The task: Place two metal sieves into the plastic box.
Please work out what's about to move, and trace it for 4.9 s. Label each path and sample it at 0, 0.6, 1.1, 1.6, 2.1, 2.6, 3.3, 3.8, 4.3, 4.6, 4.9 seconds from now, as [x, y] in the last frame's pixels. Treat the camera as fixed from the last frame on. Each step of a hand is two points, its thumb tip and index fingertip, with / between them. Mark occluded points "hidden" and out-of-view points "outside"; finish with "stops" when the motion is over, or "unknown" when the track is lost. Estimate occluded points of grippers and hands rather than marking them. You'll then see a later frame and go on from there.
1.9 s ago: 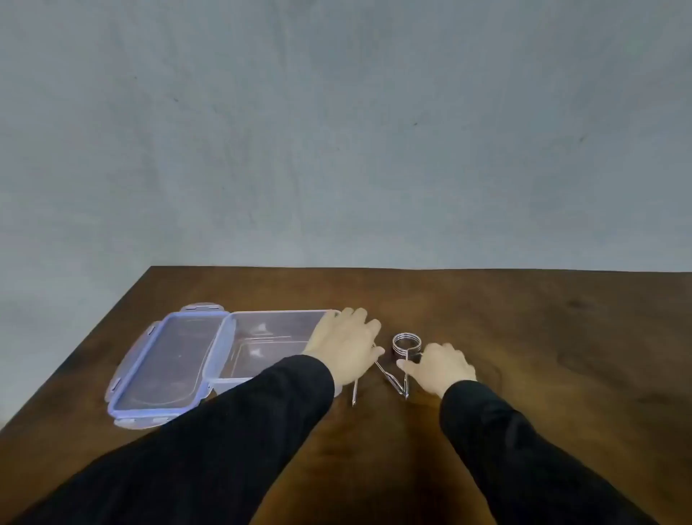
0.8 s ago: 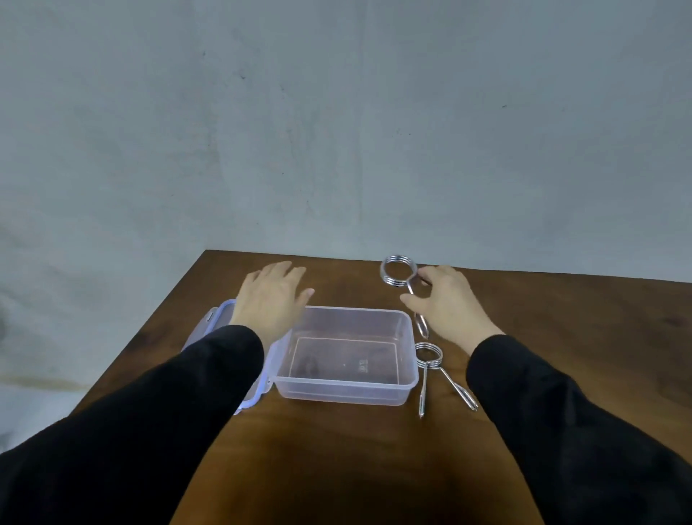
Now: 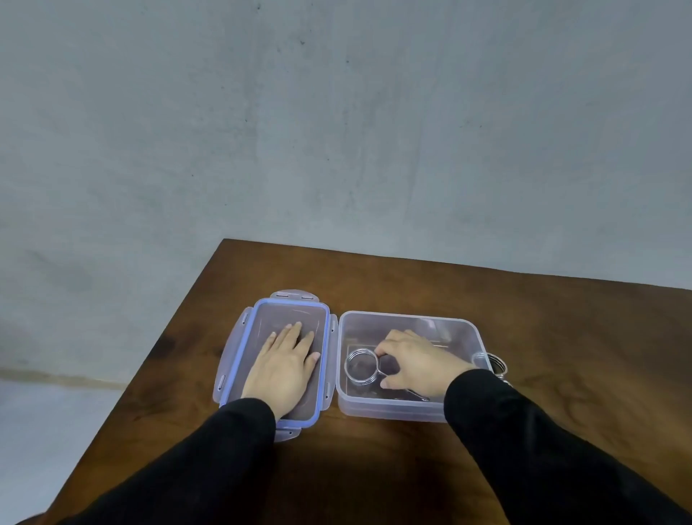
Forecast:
metal coil sieve with two handles: [494, 370] [494, 370] [494, 370] [495, 379] [500, 378] [511, 354] [375, 356] [371, 365] [373, 366] [373, 365] [379, 362]
right hand: [380, 380]/[375, 356] [371, 376]/[367, 347] [486, 320]/[494, 311] [477, 395]/[510, 394] [494, 399]/[518, 392] [503, 373]/[523, 355] [390, 371]/[374, 340] [385, 381]/[368, 353] [376, 382]/[369, 349] [374, 382]/[370, 348] [379, 361]/[377, 336]

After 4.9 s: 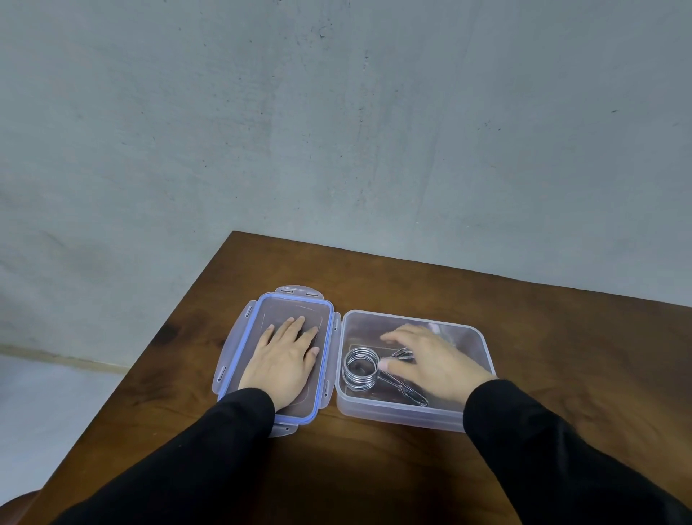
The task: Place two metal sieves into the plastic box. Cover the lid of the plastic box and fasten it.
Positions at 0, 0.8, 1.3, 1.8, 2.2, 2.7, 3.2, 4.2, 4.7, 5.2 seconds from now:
clear plastic lid with blue rim: [279, 357] [281, 358] [266, 317] [467, 253] [424, 345] [417, 362] [418, 362] [420, 360] [415, 365] [423, 361]
left hand: [314, 343]/[315, 325] [268, 430]/[274, 415] [208, 335]/[231, 338] [369, 214]/[379, 216] [342, 308]/[333, 333] [337, 331]/[337, 354] [355, 347]/[332, 319] [404, 326]/[399, 297] [402, 315]/[400, 303] [404, 414]/[404, 353]
right hand: [381, 362]/[380, 337] [357, 370]/[349, 369] [389, 341]/[374, 321] [548, 295]/[521, 298] [514, 345]/[500, 349] [502, 358]/[492, 354] [491, 362]/[491, 353] [443, 334]/[442, 310] [439, 323]/[430, 312] [460, 433]/[436, 363]

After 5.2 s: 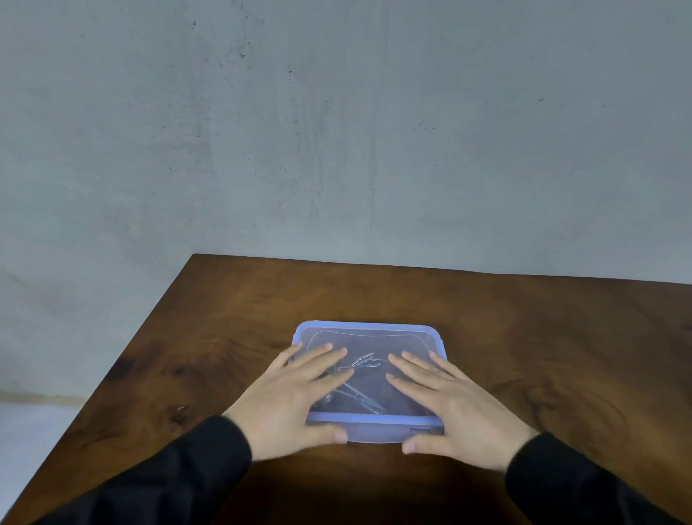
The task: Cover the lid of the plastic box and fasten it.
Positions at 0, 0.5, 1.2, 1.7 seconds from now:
left hand: [347, 428]/[352, 364] [338, 427]/[349, 380] [335, 425]/[343, 381] [335, 416]/[338, 376]
right hand: [402, 442]/[383, 371] [400, 430]/[388, 383] [410, 428]/[393, 382] [408, 425]/[396, 393]

